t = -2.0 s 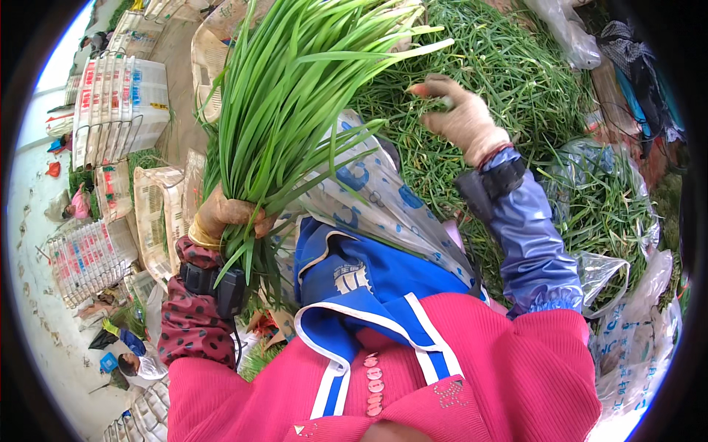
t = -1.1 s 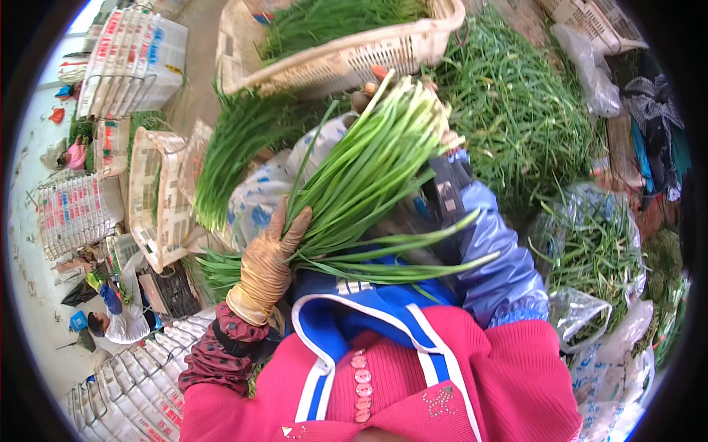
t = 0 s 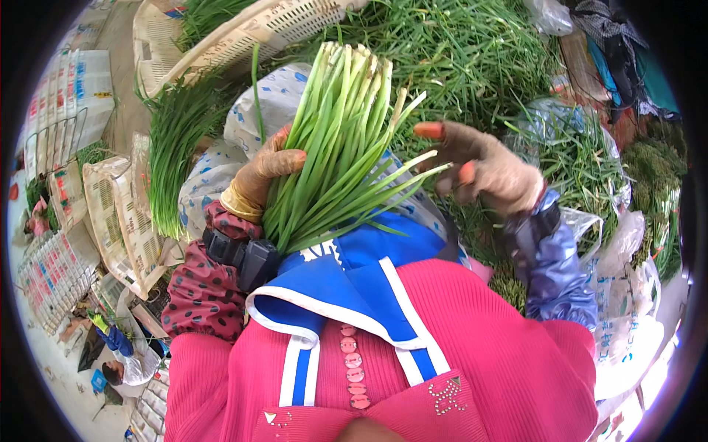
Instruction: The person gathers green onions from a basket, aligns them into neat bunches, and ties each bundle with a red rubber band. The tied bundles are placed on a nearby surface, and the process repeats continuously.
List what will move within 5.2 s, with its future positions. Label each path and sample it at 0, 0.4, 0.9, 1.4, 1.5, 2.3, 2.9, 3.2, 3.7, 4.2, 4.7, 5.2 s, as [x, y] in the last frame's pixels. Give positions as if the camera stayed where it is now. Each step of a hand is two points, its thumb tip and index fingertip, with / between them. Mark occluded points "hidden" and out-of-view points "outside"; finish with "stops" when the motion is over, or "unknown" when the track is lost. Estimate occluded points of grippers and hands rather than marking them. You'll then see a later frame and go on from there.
bunch of green onions: [332, 149] [316, 134] [333, 175] hidden hidden [195, 224] [271, 163] [172, 74] [155, 106] [141, 198] [163, 185] hidden
left hand: [299, 159]/[324, 131] [286, 154]/[317, 117] [323, 174]/[361, 149] [259, 113]/[275, 77] [246, 99]/[255, 75] [38, 150]/outside [223, 85]/[228, 41] [93, 54]/[93, 52] [107, 131]/[111, 123] [132, 219]/[131, 209] [174, 237]/[165, 245] [187, 194]/[145, 199]
right hand: [457, 174]/[421, 137] [398, 131]/[413, 56] [349, 107]/[334, 39] unknown

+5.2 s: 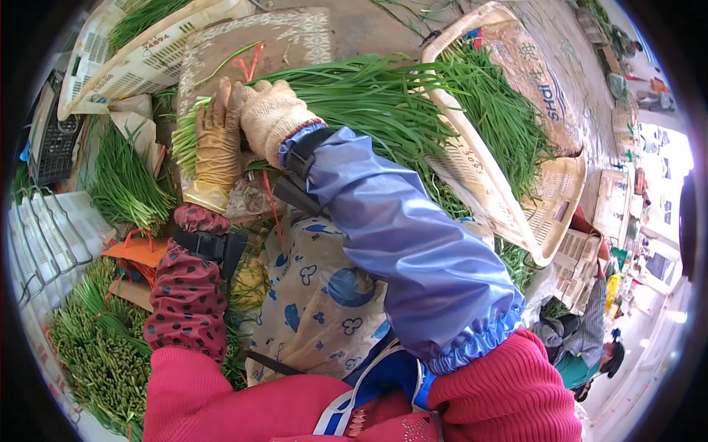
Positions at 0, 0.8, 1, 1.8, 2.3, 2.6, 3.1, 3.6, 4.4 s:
bunch of green onions: hidden hidden hidden hidden [447, 113] [440, 117] [455, 123] [476, 133] [590, 198]
left hand: [256, 148]/[235, 83] [248, 156]/[243, 94] [246, 155]/[243, 94] [234, 160]/[232, 96] [220, 166]/[218, 102] [216, 167]/[215, 104] [239, 182]/[250, 80] [483, 102]/[472, 69] [566, 123]/[541, 111]
right hand: [253, 122]/[242, 96] [409, 119]/[403, 106] [431, 159]/[432, 158] [459, 230]/[450, 224] [432, 104]/[442, 84] [424, 95]/[426, 88] [445, 94]/[443, 89] [476, 99]/[469, 88] [620, 181]/[625, 178]

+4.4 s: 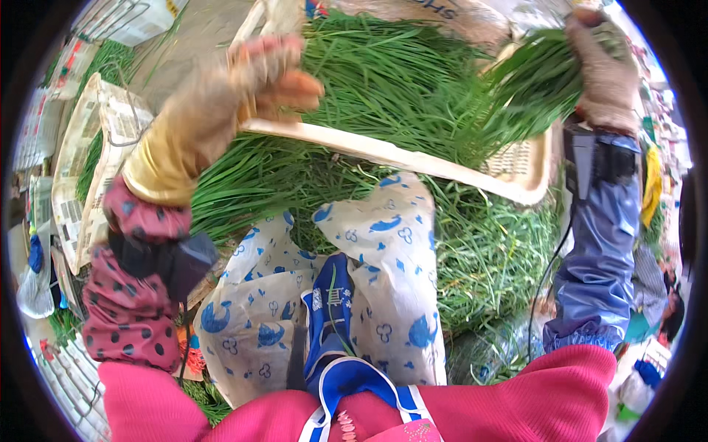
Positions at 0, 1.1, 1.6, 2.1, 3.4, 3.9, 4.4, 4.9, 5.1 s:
bunch of green onions: [537, 83] [511, 346] [581, 272] [557, 246] [447, 408] [396, 410] [397, 408] [385, 372] [389, 387]
left hand: [299, 42]/[314, 50] [518, 397]/[546, 335] [522, 301]/[530, 273] [467, 292]/[485, 241] [422, 437]/[417, 419] outside/[365, 428] outside/[367, 423] [318, 404]/[356, 373] [320, 418]/[371, 391]
right hand: [559, 26]/[563, 17] outside/[571, 331] [519, 279]/[533, 255] [515, 253]/[517, 246] [527, 392]/[504, 349] [513, 293]/[504, 288] [455, 384]/[452, 351] [527, 308]/[526, 297] [496, 340]/[454, 312]

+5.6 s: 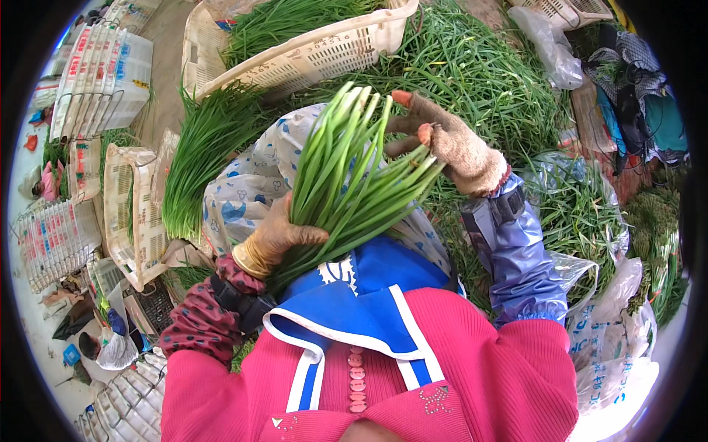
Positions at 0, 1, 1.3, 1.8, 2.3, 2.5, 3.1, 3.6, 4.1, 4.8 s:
bunch of green onions: [348, 193] [350, 195] [356, 193] [365, 197] [356, 195] [362, 194] [344, 195] [324, 212] [327, 211] outside
left hand: [331, 242]/[335, 187] [331, 246]/[333, 198] [326, 241]/[330, 201] [343, 252]/[329, 213] [347, 242]/[339, 186] [345, 246]/[342, 200] [307, 208]/[329, 193] [273, 176]/[291, 184] [311, 172]/[317, 173] [284, 198]/[254, 157]
right hand: [424, 127]/[395, 102] [431, 180]/[407, 137] [441, 84]/[437, 43] [401, 161]/[372, 144] [376, 146]/[366, 121] [425, 78]/[422, 62] [422, 160]/[390, 117] [396, 137]/[367, 98] [399, 131]/[370, 104] unknown

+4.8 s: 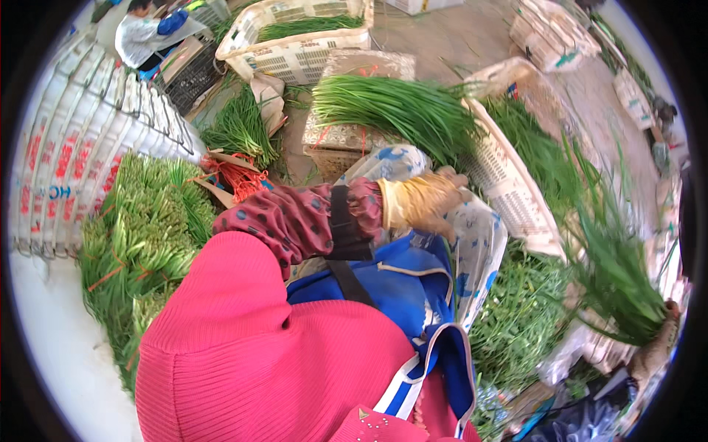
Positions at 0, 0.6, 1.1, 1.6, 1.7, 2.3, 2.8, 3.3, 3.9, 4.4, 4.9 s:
bunch of green onions: [614, 265] [487, 215] [403, 158] [373, 94] [367, 84] [380, 93] hidden hidden hidden hidden hidden
red tie band: [363, 138] [363, 138] [363, 138] [363, 138] [363, 138] [363, 138] [363, 138] [363, 138] [363, 138] [359, 73] [369, 78]
left hand: [444, 242]/[466, 201] [511, 204]/[530, 174] [398, 127]/[404, 119] [365, 88]/[374, 80] [357, 76]/[368, 70] [360, 121]/[356, 95] [342, 134]/[355, 108] [354, 127]/[370, 103] [361, 105]/[366, 88] [364, 104]/[366, 88] [362, 102]/[366, 79]

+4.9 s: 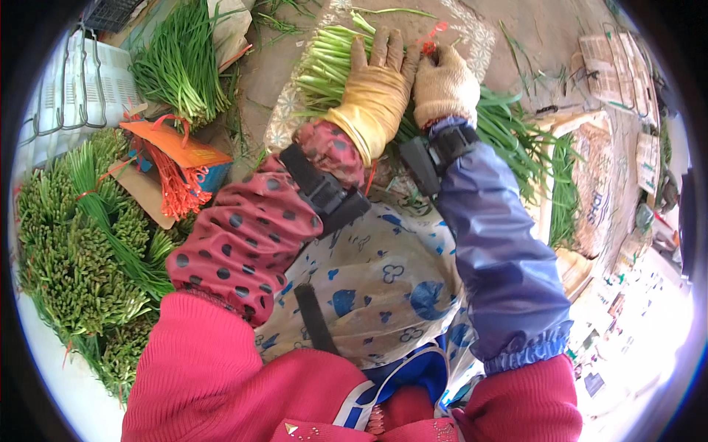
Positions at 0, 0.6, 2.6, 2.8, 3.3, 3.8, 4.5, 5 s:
large bundle of green onions: [420, 94] [420, 94] [420, 94] [420, 94] [420, 94] [420, 94] [461, 86] [488, 42]
red tie band: [427, 51] [376, 156] [405, 62] [403, 62] [402, 70] [401, 79] [393, 94] [352, 80]
left hand: [391, 80]/[416, 42] [343, 199]/[353, 194] [410, 76]/[404, 90] [412, 80]/[410, 86] [414, 86]/[421, 45] [413, 94]/[417, 78] [397, 65]/[409, 47] [389, 101]/[386, 91]
right hand: [423, 57]/[429, 53] [433, 49]/[437, 57] [418, 67]/[410, 56] [416, 63]/[410, 58] [422, 49]/[424, 37] [419, 65]/[434, 41] [557, 149]/[563, 71] [550, 24]/[516, 0]

